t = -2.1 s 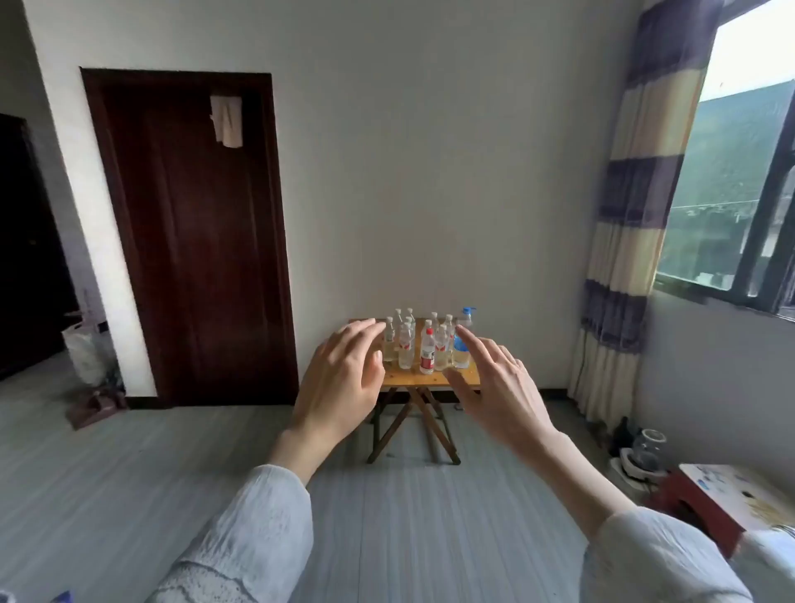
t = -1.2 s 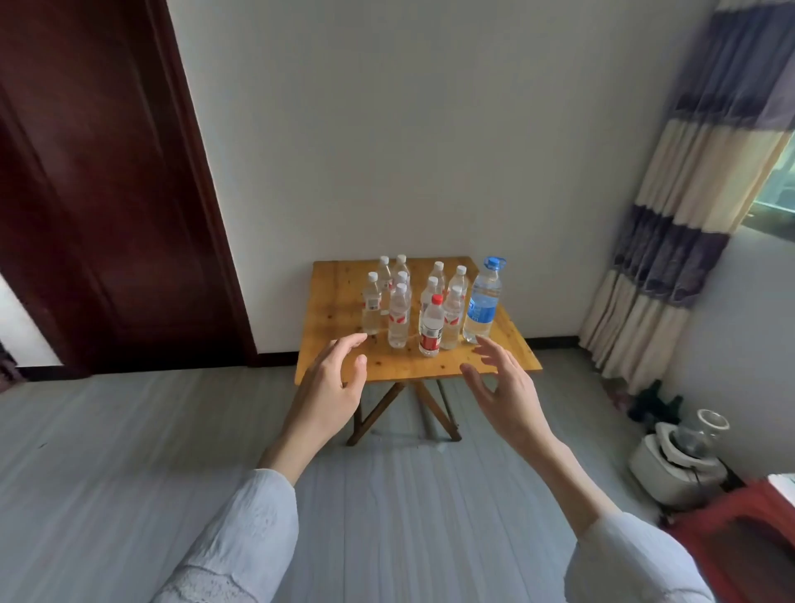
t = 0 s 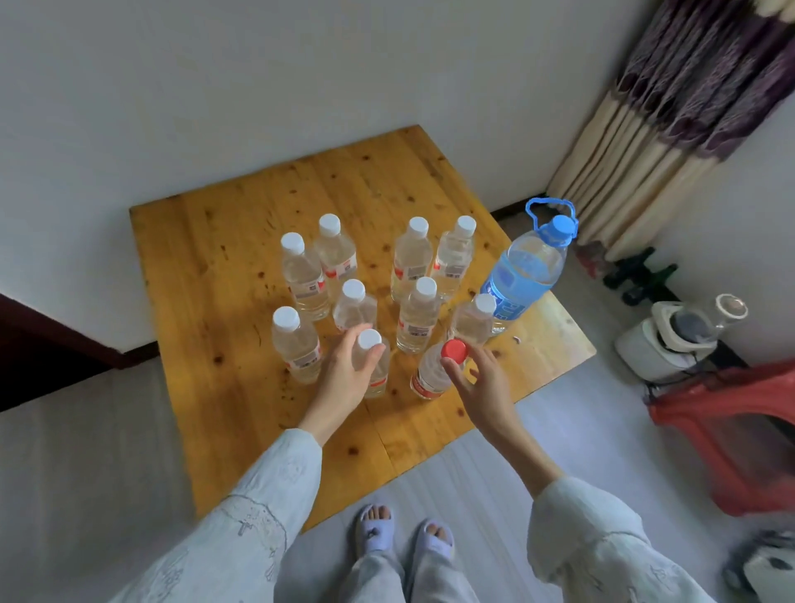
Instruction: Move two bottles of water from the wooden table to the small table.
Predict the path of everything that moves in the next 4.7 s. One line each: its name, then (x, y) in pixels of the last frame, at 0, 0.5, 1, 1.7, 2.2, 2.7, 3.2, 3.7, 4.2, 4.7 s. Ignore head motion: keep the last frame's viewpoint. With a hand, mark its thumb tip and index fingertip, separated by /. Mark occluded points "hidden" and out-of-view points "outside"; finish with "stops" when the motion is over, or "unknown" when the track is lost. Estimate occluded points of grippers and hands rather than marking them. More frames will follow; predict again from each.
white-capped water bottle: (373, 364) (381, 374) (569, 476) hidden hidden hidden hidden hidden hidden hidden
red-capped water bottle: (436, 370) (447, 384) (686, 572) hidden hidden hidden hidden hidden hidden hidden
left hand: (381, 341)/(372, 319) (391, 337)/(382, 317) (684, 453)/(666, 443) unknown
right hand: (441, 358)/(452, 335) (461, 363)/(466, 348) (761, 540)/(753, 535) unknown

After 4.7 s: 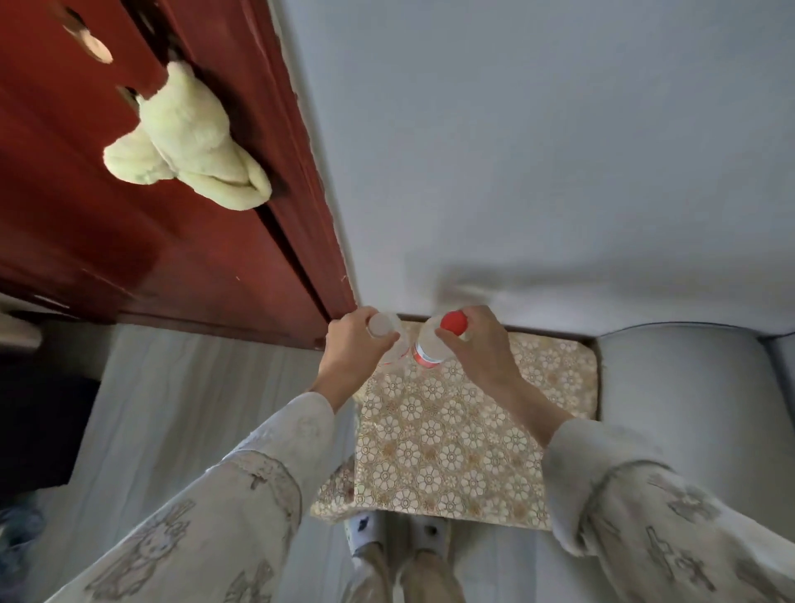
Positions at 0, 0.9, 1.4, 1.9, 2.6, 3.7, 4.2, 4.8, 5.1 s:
white-capped water bottle: (389, 338) (397, 296) hidden hidden hidden hidden hidden hidden hidden
red-capped water bottle: (437, 339) (433, 309) (436, 296) stops
left hand: (395, 329)/(383, 322) (408, 299)/(376, 272) outside unknown
right hand: (436, 329)/(449, 319) (440, 301)/(452, 288) (145, 494)/(145, 473) unknown

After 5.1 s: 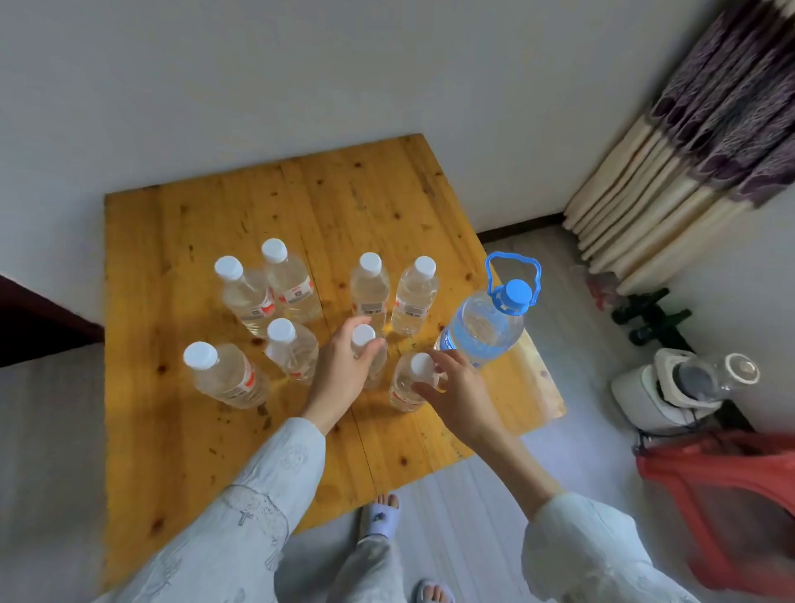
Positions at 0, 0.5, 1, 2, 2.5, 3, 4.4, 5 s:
white-capped water bottle: (369, 353) (379, 371) outside hidden hidden hidden hidden hidden
white-capped water bottle: (411, 380) (433, 399) outside hidden hidden hidden hidden hidden
left hand: (382, 336)/(370, 314) (395, 363)/(390, 335) outside unknown
right hand: (412, 379)/(425, 345) (443, 394)/(455, 369) outside unknown

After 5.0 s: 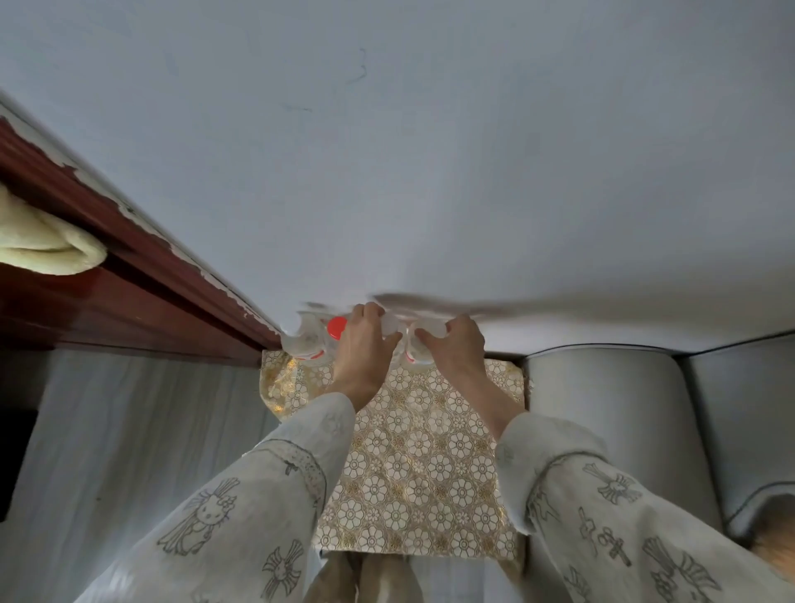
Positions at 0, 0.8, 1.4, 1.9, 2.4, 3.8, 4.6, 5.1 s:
left hand: (395, 332)/(380, 315) (294, 409)/(293, 386) unknown
right hand: (416, 328)/(439, 329) (349, 390)/(348, 400) unknown

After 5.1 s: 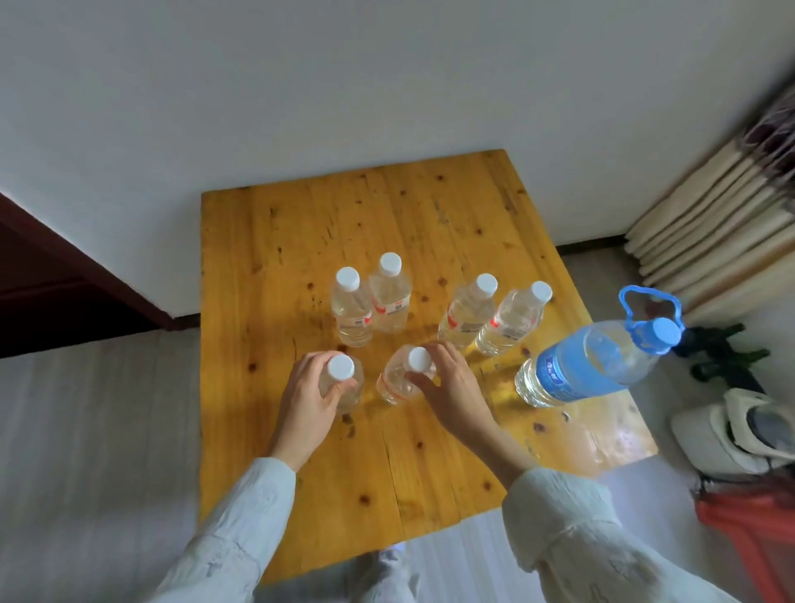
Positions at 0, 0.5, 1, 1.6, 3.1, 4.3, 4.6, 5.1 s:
white-capped water bottle: (343, 380) (561, 536) outside hidden hidden hidden hidden hidden
white-capped water bottle: (404, 374) (653, 595) hidden hidden hidden hidden hidden hidden
left hand: (350, 380)/(343, 356) (611, 565)/(613, 537) unknown
right hand: (405, 371)/(415, 349) outside unknown

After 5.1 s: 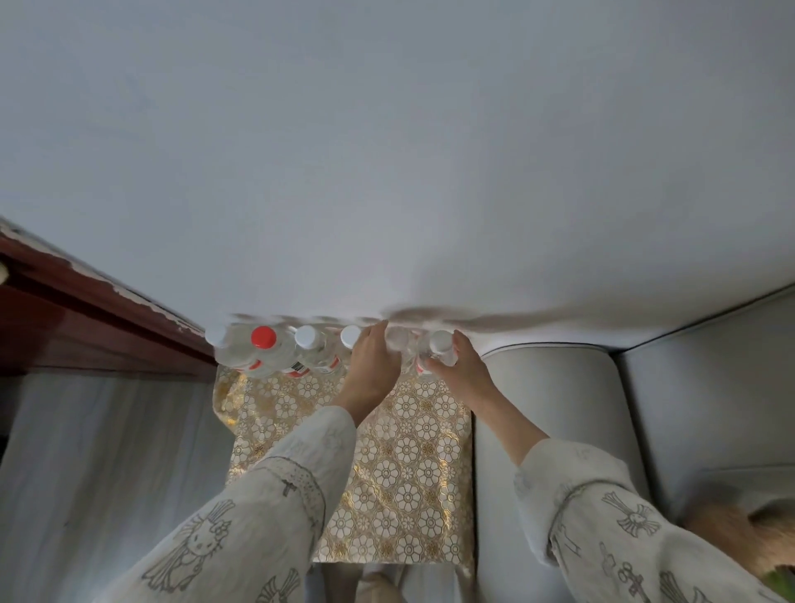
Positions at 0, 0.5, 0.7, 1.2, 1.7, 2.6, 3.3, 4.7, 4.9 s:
white-capped water bottle: (399, 347) (392, 375) (392, 375) hidden hidden hidden hidden hidden hidden
white-capped water bottle: (435, 353) (437, 373) (437, 373) hidden hidden hidden hidden hidden hidden
left hand: (396, 349)/(385, 316) (89, 602)/(107, 561) outside unknown
right hand: (422, 355)/(439, 335) (181, 540)/(205, 503) outside unknown

